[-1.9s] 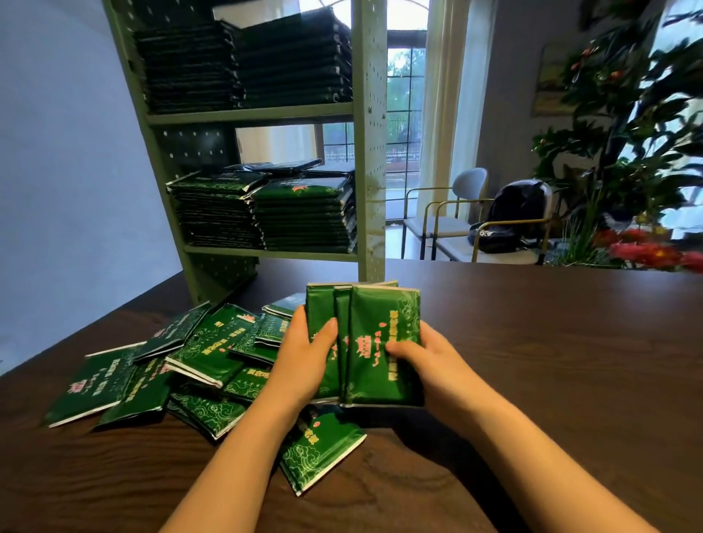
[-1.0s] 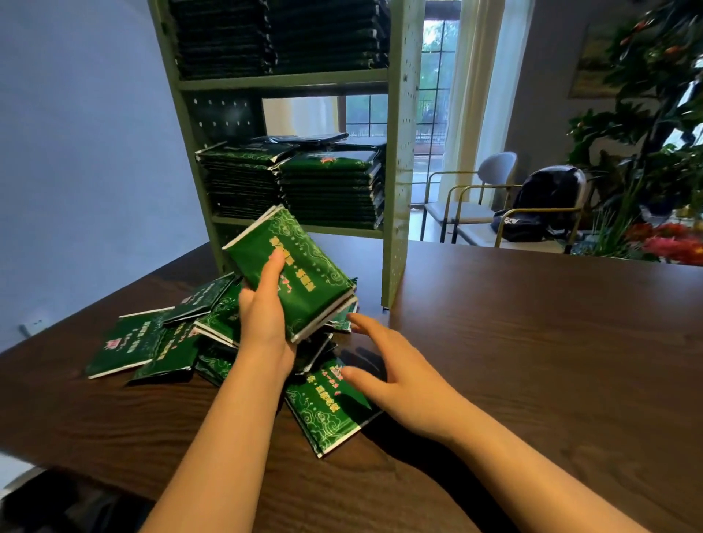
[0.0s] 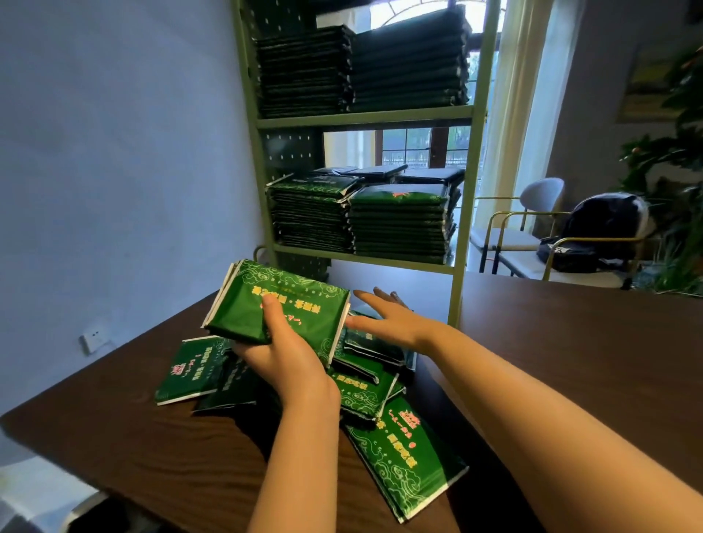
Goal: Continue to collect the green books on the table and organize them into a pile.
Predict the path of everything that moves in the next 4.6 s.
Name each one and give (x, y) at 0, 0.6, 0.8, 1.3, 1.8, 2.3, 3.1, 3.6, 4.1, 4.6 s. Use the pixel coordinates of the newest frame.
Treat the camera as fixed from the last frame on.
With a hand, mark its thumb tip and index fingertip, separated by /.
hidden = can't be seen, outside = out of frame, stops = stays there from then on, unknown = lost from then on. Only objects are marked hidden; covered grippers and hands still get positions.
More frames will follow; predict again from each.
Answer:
stack of green books: (280, 308) (303, 305) (345, 300) (396, 329) (427, 356) (418, 343) (406, 345) (409, 348) (400, 340) (431, 349)
left hand: (269, 295)/(250, 315) (297, 291)/(283, 309) (340, 286)/(312, 298) (399, 304)/(384, 316) (435, 330)/(419, 336) (453, 321)/(414, 319) (436, 315)/(375, 305) (435, 317)/(376, 303) (414, 307)/(364, 309) (422, 302)/(376, 302)
right hand: (337, 321)/(351, 289) (396, 416)/(386, 377) (431, 441)/(442, 397) (519, 377)/(501, 343) (567, 328)/(559, 299) (502, 362)/(494, 348) (532, 341)/(530, 337) (536, 352)/(543, 341) (510, 367)/(528, 326) (481, 382)/(478, 343)

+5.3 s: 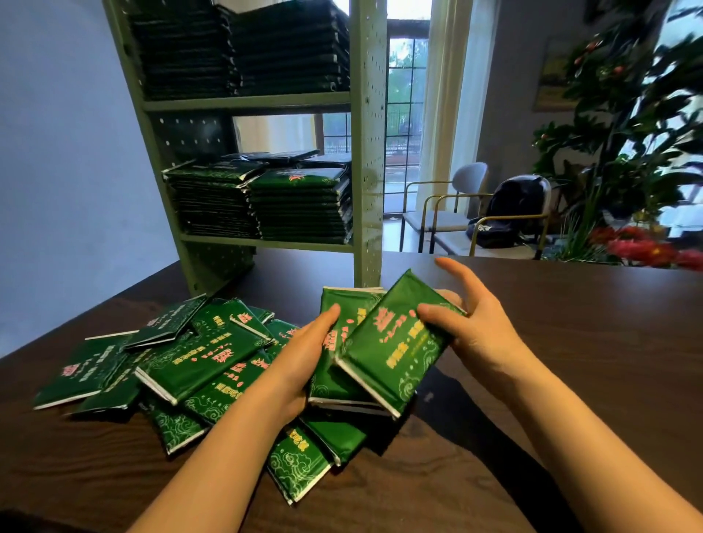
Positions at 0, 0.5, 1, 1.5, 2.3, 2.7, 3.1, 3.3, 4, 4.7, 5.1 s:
stack of green books: (349, 349) (371, 365) (324, 312) (293, 304) (332, 321) (387, 333) (387, 347) (395, 355) (394, 361) (298, 250) (208, 88)
left hand: (342, 307)/(364, 321) (370, 311)/(385, 322) (331, 296)/(324, 298) (281, 281)/(308, 290) (343, 296)/(324, 289) (359, 281)/(362, 289) (403, 335)/(373, 299) (409, 359)/(378, 309) (421, 367)/(380, 314) (308, 194)/(327, 224) (221, 51)/(251, 83)
right hand: (415, 307)/(428, 257) (378, 325)/(391, 261) (412, 303)/(404, 274) (367, 423)/(337, 363) (412, 309)/(399, 298) (393, 319)/(396, 303) (413, 327)/(414, 273) (421, 295)/(405, 272) (427, 294)/(382, 301) (300, 258)/(311, 210) (210, 95)/(211, 93)

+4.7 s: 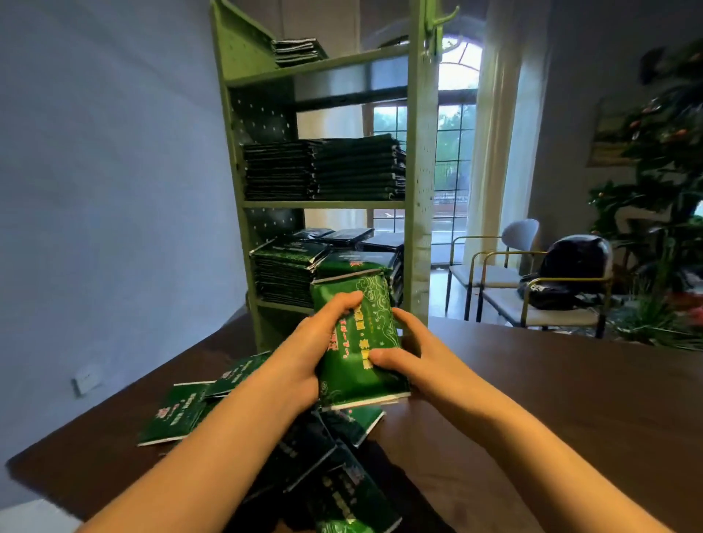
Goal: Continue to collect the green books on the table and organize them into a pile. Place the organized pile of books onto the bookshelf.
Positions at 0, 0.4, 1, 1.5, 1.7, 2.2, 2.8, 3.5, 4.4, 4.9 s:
stack of green books: (359, 339) (309, 225) (254, 29) outside outside (332, 10) (351, 52) (348, 64) (338, 51) (338, 51)
left hand: (370, 296)/(383, 313) (317, 201)/(335, 220) outside/(265, 15) outside outside (270, 44)/(284, 70) (280, 58)/(290, 82) (282, 63)/(285, 73) (301, 143)/(311, 156) (319, 332)/(327, 334)
right hand: (361, 348)/(371, 305) (306, 227)/(304, 220) outside (273, 19)/outside outside (325, 15)/outside (353, 64)/(341, 26) (349, 64)/(343, 40) (318, 124)/(324, 130) (342, 343)/(338, 331)

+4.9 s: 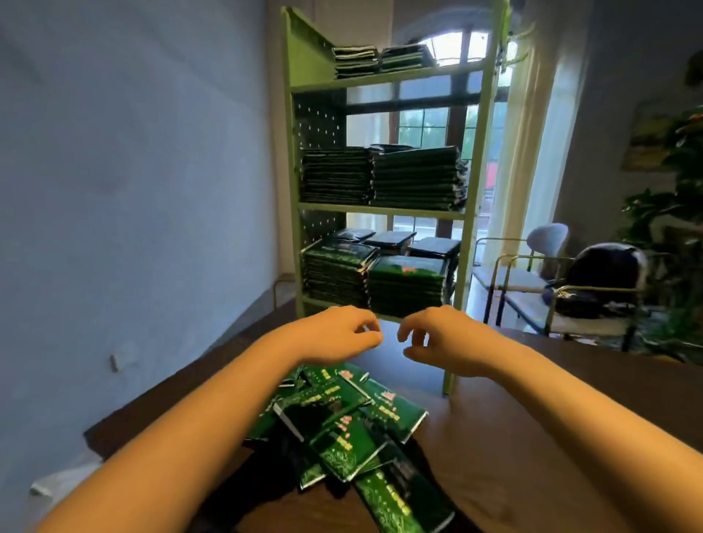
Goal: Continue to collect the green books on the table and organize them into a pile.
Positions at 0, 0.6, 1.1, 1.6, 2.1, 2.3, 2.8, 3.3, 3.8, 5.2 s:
stack of green books: (324, 404) (341, 405) (384, 429) (450, 450) (438, 447) (438, 419) (453, 419) (404, 405) (405, 411) (473, 447)
green book with yellow lettering: (404, 495) (404, 495) (460, 526) (528, 465) (504, 416) (486, 418) (442, 412) (397, 400) (397, 406) hidden
left hand: (379, 333)/(382, 335) (363, 438)/(337, 386) (407, 452)/(377, 394) (462, 458)/(434, 443) (452, 430)/(425, 396) (437, 391)/(430, 392) (438, 397)/(433, 387) (396, 402)/(370, 383) (398, 405)/(365, 385) (451, 399)/(446, 402)
right hand: (400, 345)/(394, 332) (390, 498)/(394, 428) (448, 517)/(445, 468) (533, 468)/(530, 457) (519, 424)/(516, 422) (497, 431)/(502, 409) (499, 425)/(495, 405) (495, 497)/(519, 492) (486, 453)/(507, 479) (480, 435)/(482, 393)

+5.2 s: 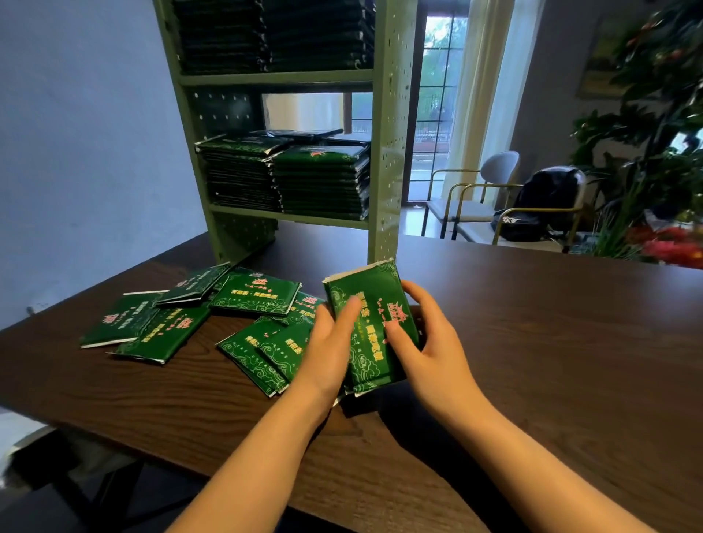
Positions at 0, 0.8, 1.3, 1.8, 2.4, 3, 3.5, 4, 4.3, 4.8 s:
stack of green books: (371, 326) (221, 311) (189, 321) (190, 325) (188, 326) (215, 330) (251, 330) (261, 333) (264, 326) (215, 200)
left hand: (359, 288)/(360, 296) (210, 290)/(228, 295) (180, 297)/(207, 300) (177, 301)/(204, 302) (176, 301)/(202, 302) (207, 306)/(212, 306) (251, 305)/(247, 296) (279, 363)/(260, 298) (286, 344)/(266, 301) (222, 158)/(252, 178)
right hand: (387, 319)/(391, 279) (321, 362)/(329, 330) (313, 360)/(325, 337) (316, 339)/(320, 323) (261, 350)/(276, 335) (302, 286)/(318, 253) (247, 331)/(246, 277) (273, 298)/(283, 256) (279, 282)/(275, 258) (239, 209)/(237, 172)

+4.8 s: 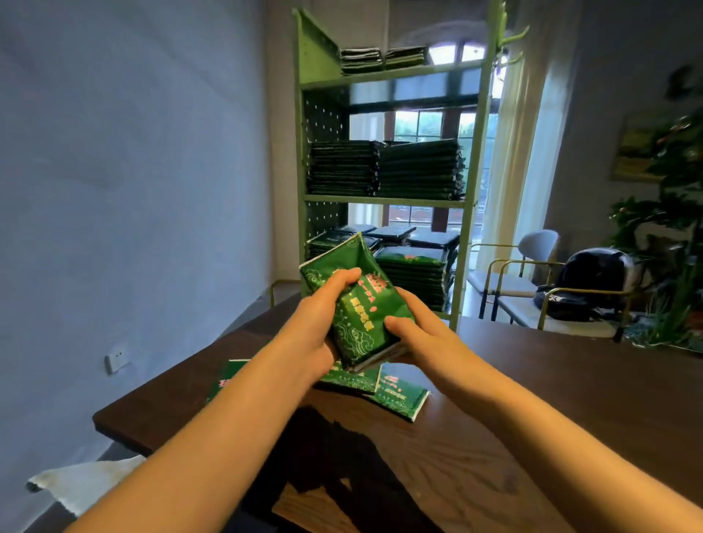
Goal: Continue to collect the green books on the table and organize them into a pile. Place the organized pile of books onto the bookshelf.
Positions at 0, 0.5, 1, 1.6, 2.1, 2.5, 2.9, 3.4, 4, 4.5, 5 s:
stack of green books: (357, 302) (372, 151) (375, 56) outside outside (438, 17) (446, 53) (443, 63) (450, 62) (446, 61) (444, 67)
left hand: (367, 273)/(380, 285) (382, 123)/(400, 137) (389, 28)/(395, 63) outside/(401, 13) (388, 50)/(377, 39) (383, 85)/(373, 64) (383, 90)/(374, 62) (382, 96)/(373, 61) stops
right hand: (380, 313)/(373, 282) (394, 163)/(374, 151) (390, 128)/(373, 22) outside outside outside (441, 46)/(442, 19) (445, 60)/(447, 51) (454, 51)/(452, 47) (439, 70)/(450, 51) (451, 69)/(451, 56)

